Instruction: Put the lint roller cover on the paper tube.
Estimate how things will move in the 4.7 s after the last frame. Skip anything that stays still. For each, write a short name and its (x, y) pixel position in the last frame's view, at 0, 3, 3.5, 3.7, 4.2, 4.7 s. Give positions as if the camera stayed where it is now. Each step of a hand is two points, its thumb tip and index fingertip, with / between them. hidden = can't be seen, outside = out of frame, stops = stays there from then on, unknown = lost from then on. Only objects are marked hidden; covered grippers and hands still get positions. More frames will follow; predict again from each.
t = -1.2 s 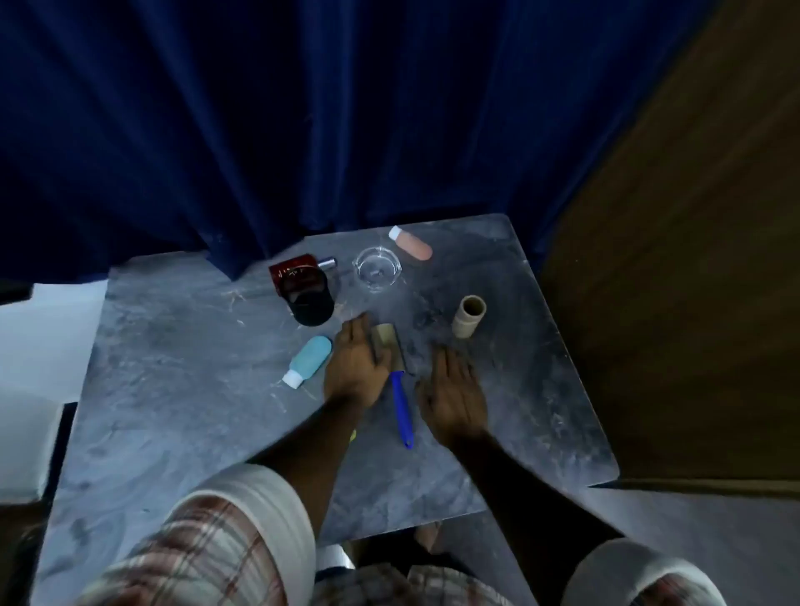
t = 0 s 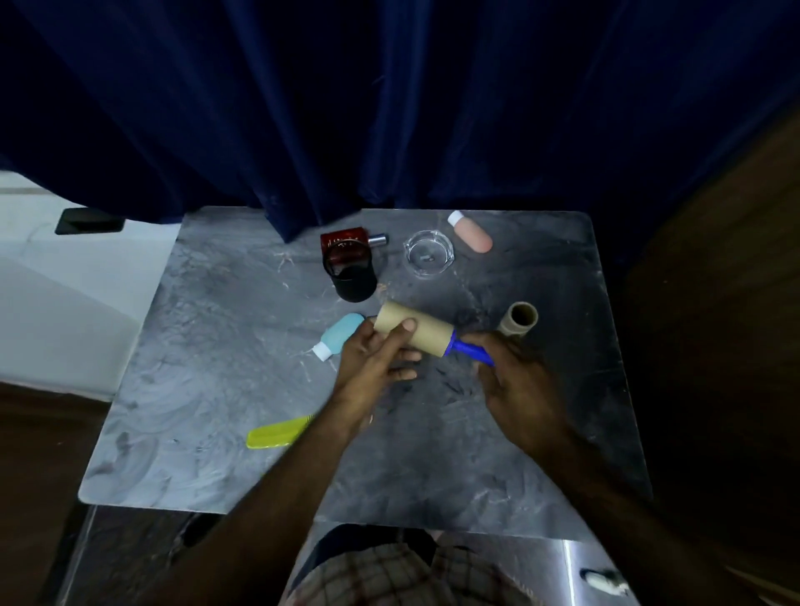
blue lint roller handle: (460, 347) hidden hidden hidden (408, 362) (556, 368)
plain brown cardboard tube: (414, 329) hidden (203, 549) (203, 549) hidden hidden

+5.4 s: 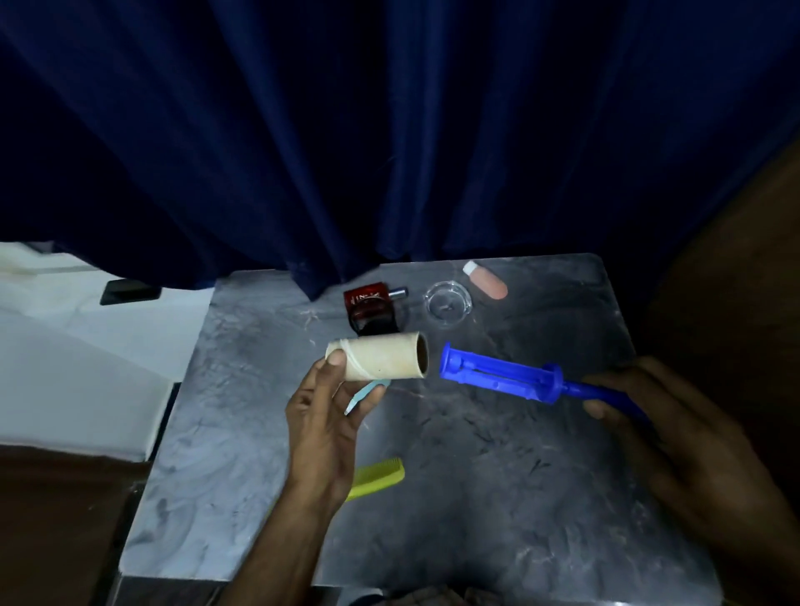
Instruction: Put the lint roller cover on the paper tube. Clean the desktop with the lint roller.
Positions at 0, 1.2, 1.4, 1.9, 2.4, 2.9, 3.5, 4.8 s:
blue lint roller handle: (548, 384) (403, 461) (413, 477) (462, 425) (454, 412) (467, 414) (546, 415) (574, 418)
paper tube with white spiral stripe: (379, 357) (269, 467) (336, 451) (437, 390) (429, 380) (446, 375) (535, 375) (565, 377)
left hand: (342, 357)/(353, 353) (325, 429)/(326, 398) (373, 409)/(377, 391) (448, 454)/(418, 382) (453, 441)/(420, 364) stops
right hand: (600, 411)/(581, 387) (413, 474)/(403, 466) (415, 500)/(413, 493) (459, 437)/(471, 440) (449, 420)/(466, 418) (460, 420)/(475, 425) (538, 422)/(549, 432) (568, 426)/(576, 436)

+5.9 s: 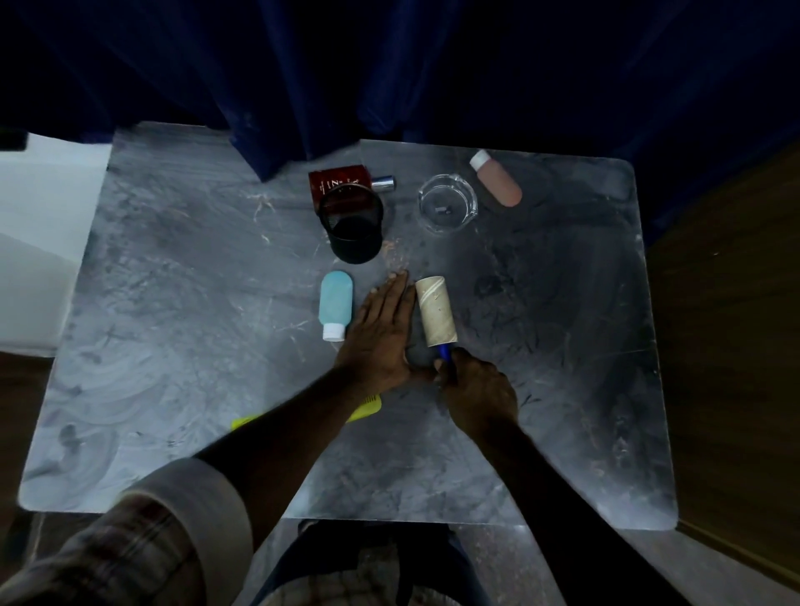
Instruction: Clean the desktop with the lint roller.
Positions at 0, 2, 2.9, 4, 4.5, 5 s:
blue lint roller handle: (445, 351) (597, 348) (456, 335) (557, 332) (573, 336) (588, 339)
paper tube with white spiral stripe: (436, 311) (605, 311) (449, 295) (563, 293) (578, 297) (594, 300)
right hand: (447, 363)/(450, 368) (591, 356)/(593, 363) (454, 343)/(464, 340) (555, 343)/(556, 345) unknown

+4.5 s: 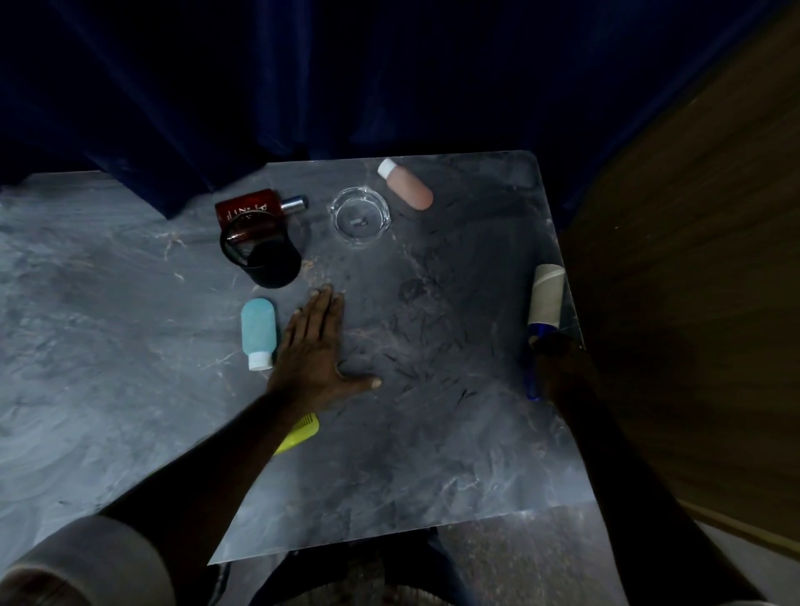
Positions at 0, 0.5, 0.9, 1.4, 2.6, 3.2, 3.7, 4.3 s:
blue lint roller handle: (497, 326) (512, 327) (428, 327) (374, 339) (566, 342) (499, 324) (404, 327) (380, 333)
paper tube with white spiral stripe: (496, 287) (511, 288) (420, 289) (361, 300) (576, 306) (500, 286) (395, 288) (367, 294)

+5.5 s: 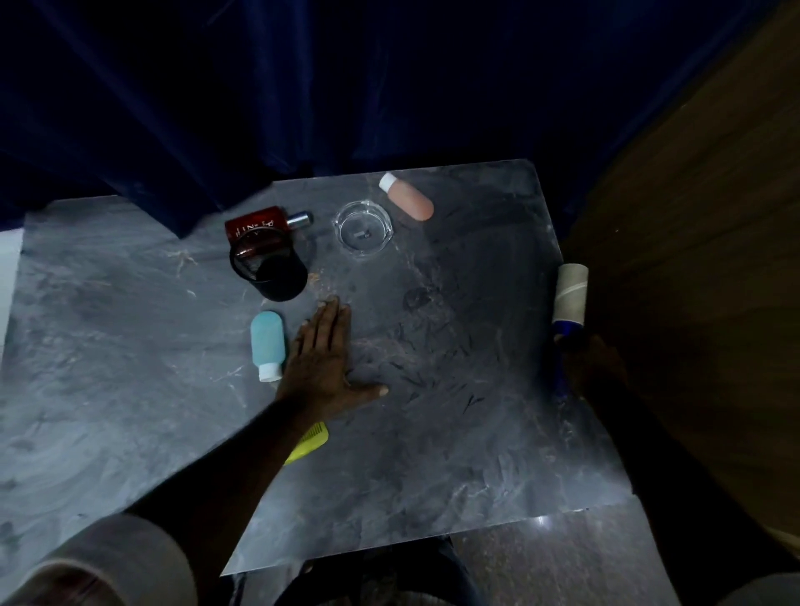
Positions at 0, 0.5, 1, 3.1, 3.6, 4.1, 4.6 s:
blue lint roller handle: hidden (468, 317) (381, 332) (520, 317) (414, 334) (388, 341) (382, 343)
paper tube with white spiral stripe: hidden (465, 280) (371, 295) (517, 281) (402, 297) (377, 304) (378, 304)

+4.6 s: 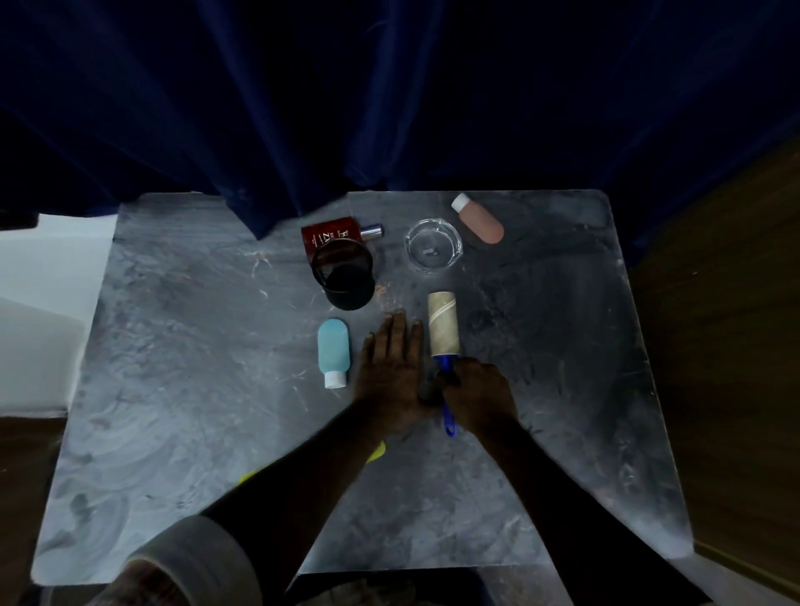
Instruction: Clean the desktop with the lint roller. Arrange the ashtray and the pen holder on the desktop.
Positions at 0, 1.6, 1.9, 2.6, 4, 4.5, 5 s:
clear glass ashtray: (432, 246) (436, 230) (377, 191) (169, 325) (177, 303) stops
black mesh pen holder: (344, 274) (344, 274) (344, 274) (344, 274) (344, 274) (316, 274) (173, 359)
left hand: (451, 396)/(415, 318) (441, 240)/(422, 225) (338, 247)/(289, 188) (138, 340)/(137, 317) (304, 298)/(290, 250) (294, 304)/(274, 254) (158, 394)/(124, 356)

